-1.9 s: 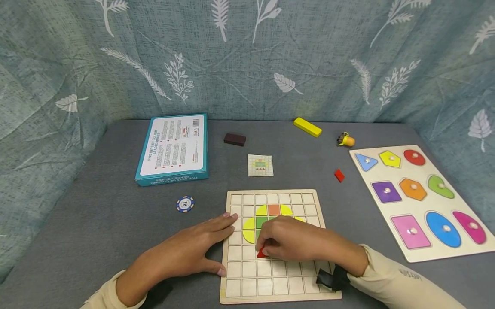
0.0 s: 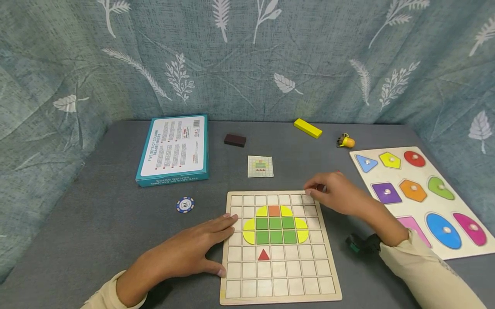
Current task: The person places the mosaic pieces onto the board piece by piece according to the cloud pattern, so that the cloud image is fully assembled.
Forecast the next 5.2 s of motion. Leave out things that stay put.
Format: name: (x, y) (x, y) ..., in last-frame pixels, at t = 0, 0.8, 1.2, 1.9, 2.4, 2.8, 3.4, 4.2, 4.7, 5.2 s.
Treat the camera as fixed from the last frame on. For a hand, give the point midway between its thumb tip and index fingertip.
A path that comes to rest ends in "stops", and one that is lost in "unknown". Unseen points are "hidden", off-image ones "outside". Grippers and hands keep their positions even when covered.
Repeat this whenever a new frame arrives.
red triangle mosaic piece: (338, 174) (338, 174) (337, 173) (335, 171) (326, 165) (318, 169) (305, 182) (288, 215) (280, 245) (276, 255)
right hand: (294, 190) (322, 165) (323, 171) (321, 167) (312, 165) (306, 169) (293, 182) (277, 215) (268, 243) (264, 254)

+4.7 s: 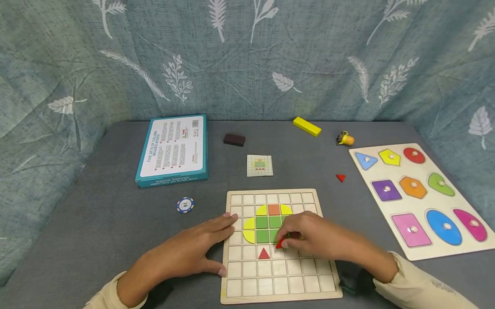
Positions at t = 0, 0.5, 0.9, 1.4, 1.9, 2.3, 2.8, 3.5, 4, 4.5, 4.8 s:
red triangle mosaic piece: (280, 244) (277, 254) stops
right hand: (268, 242) (265, 253) (264, 250) (265, 252) (271, 236) (293, 206) (323, 185) (328, 176) stops

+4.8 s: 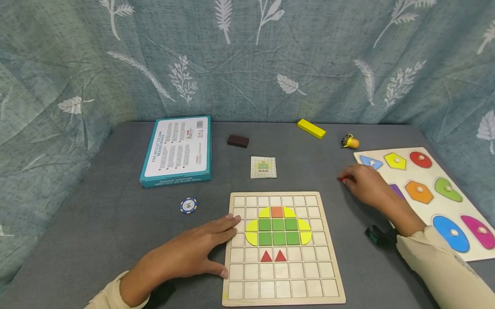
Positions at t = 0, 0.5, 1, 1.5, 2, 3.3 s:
red triangle mosaic piece: (342, 179) (333, 177) (321, 185) (313, 202) (305, 221) (294, 255)
right hand: (329, 178) (320, 177) (306, 186) (300, 201) (292, 220) (282, 252)

